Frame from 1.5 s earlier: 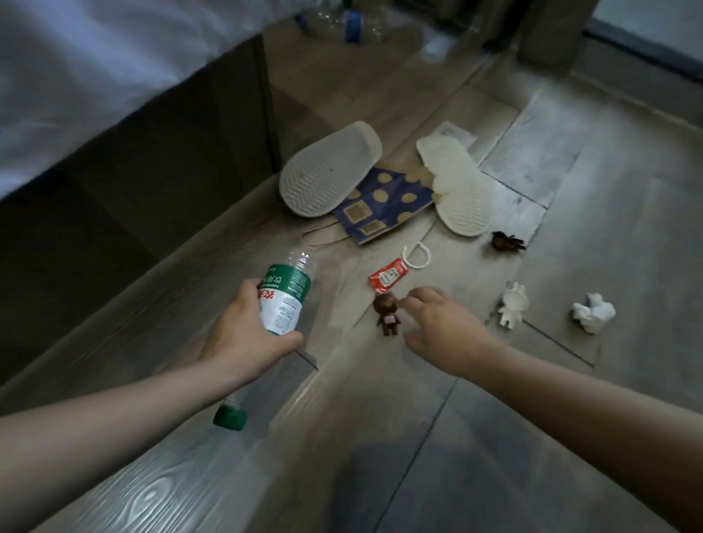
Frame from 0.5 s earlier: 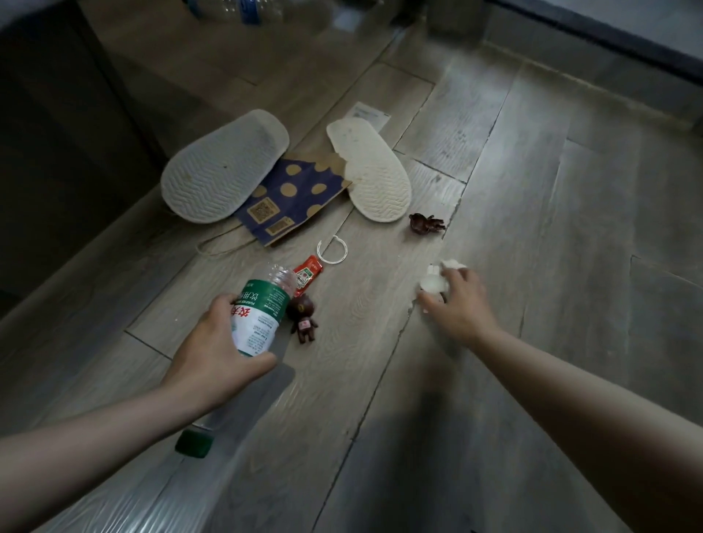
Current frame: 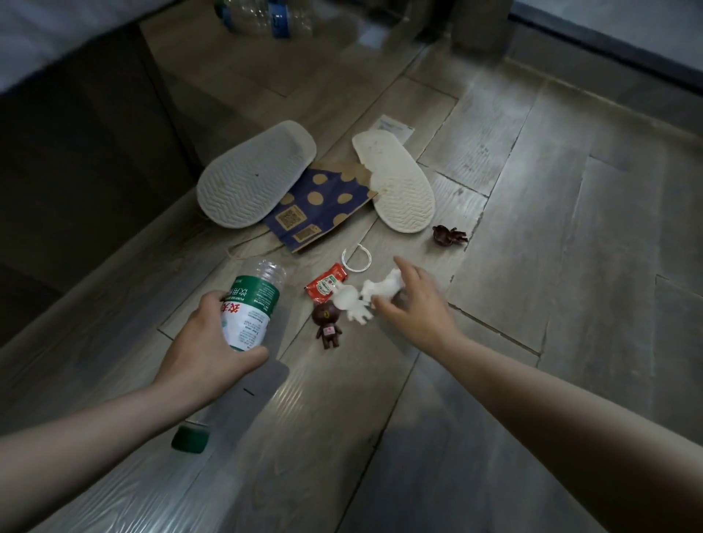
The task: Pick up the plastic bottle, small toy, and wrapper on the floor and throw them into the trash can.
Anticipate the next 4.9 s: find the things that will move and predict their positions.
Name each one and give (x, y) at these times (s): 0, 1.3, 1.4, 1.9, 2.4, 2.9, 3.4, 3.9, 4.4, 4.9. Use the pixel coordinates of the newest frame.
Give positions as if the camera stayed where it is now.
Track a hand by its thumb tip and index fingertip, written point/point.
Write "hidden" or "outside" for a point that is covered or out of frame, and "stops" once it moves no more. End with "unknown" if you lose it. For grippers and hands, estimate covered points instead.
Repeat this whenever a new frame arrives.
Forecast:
green-labeled plastic bottle: (239, 332) (210, 325) (210, 324) (212, 321) (211, 320) (206, 318) (205, 316) (199, 316) (226, 312) (93, 185)
bunch of small toys, red wrapper and tissue: (349, 299) (334, 293) (332, 297) (328, 304) (334, 298) (332, 315) (329, 311) (339, 315) (366, 314) (524, 291)
left hand: (268, 348)/(231, 291) (237, 340)/(196, 289) (236, 338)/(196, 288) (239, 335)/(199, 286) (238, 333)/(197, 285) (234, 331)/(190, 280) (231, 330)/(190, 279) (227, 330)/(182, 280) (252, 322)/(209, 276) (182, 209)/(69, 115)
right hand: (375, 294)/(398, 253) (298, 309)/(334, 263) (299, 310)/(330, 274) (307, 309)/(323, 286) (323, 297)/(329, 296) (324, 321)/(324, 307) (325, 322)/(324, 298) (324, 330)/(331, 302) (352, 324)/(356, 306) (521, 267)/(519, 242)

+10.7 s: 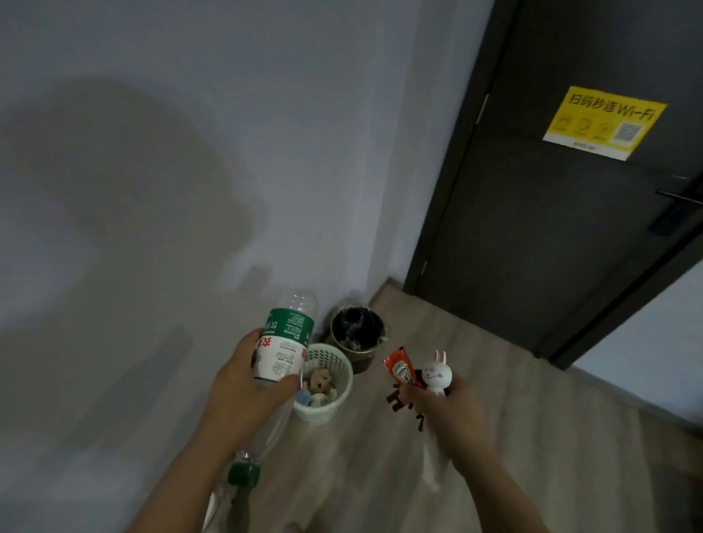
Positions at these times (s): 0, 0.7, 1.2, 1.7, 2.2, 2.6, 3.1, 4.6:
green-labeled plastic bottle: (275, 373) (300, 299) (293, 324) (289, 346) (287, 351) (304, 339) (358, 307) hidden
bunch of small toys, red wrapper and tissue: (420, 384) (371, 335) (344, 362) (333, 379) (317, 375) (331, 385) (331, 385) hidden
left hand: (296, 381)/(274, 332) (314, 301)/(294, 283) (305, 323)/(284, 311) (301, 347)/(281, 334) (298, 353)/(281, 339) (316, 337)/(297, 327) (357, 310)/(347, 303) outside
right hand: (405, 389)/(410, 384) (364, 308)/(366, 301) (334, 328)/(340, 329) (320, 339)/(324, 341) (317, 344)/(317, 345) (344, 347)/(346, 349) (375, 341)/(376, 343) (272, 469)/(246, 457)

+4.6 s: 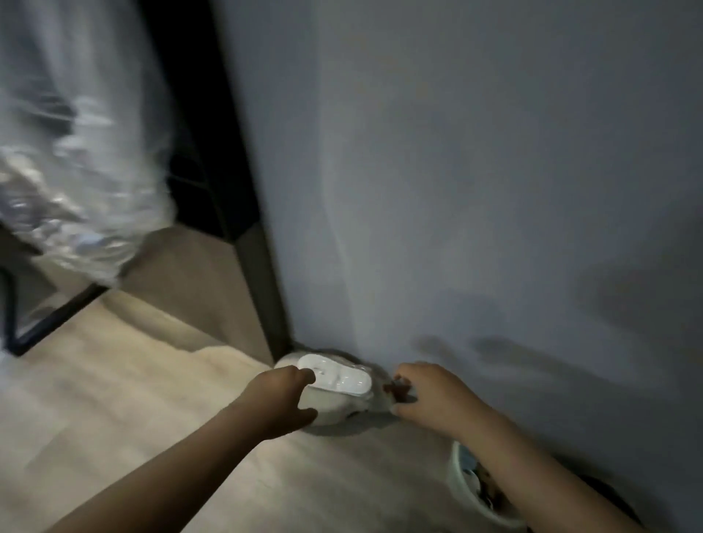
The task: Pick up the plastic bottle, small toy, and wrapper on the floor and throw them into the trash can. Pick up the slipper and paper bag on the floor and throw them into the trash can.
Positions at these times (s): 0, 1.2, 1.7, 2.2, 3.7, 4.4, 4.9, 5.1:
left hand: (321, 404)/(319, 367) outside outside outside outside outside outside outside
right hand: (390, 405)/(394, 379) outside outside outside outside outside outside outside

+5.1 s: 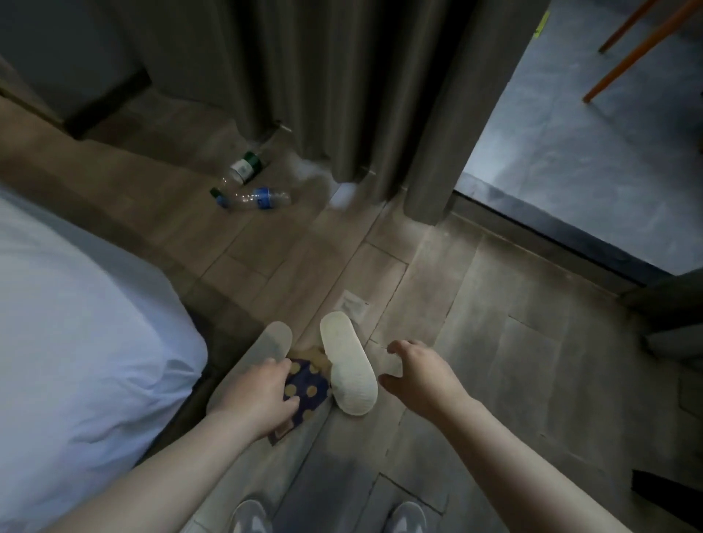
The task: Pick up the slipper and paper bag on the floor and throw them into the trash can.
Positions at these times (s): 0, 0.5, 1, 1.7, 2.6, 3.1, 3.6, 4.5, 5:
white slipper: (349, 364) (349, 364) (350, 367) (351, 365) (358, 344) (360, 345) (360, 347) (363, 341) (405, 320)
white slipper: (255, 360) (255, 360) (255, 360) (255, 360) (229, 389) (238, 395) (239, 396) (246, 385) (269, 343)
brown and blue polka-dot paper bag: (305, 390) (305, 390) (305, 390) (301, 387) (259, 363) (267, 369) (266, 370) (272, 363) (307, 306)
left hand: (303, 388)/(293, 363) (311, 385)/(306, 367) (312, 417)/(298, 384) (316, 411)/(298, 379) (262, 353)/(258, 356) (270, 358)/(265, 354) (267, 357)/(265, 349) (272, 350)/(273, 350) (308, 282)/(309, 279)
right hand: (378, 372)/(386, 343) (348, 360)/(355, 336) (350, 369)/(361, 343) (343, 362)/(358, 340) (341, 339)/(354, 307) (337, 339)/(354, 295) (338, 338)/(352, 305) (344, 332)/(353, 315) (395, 298)/(397, 288)

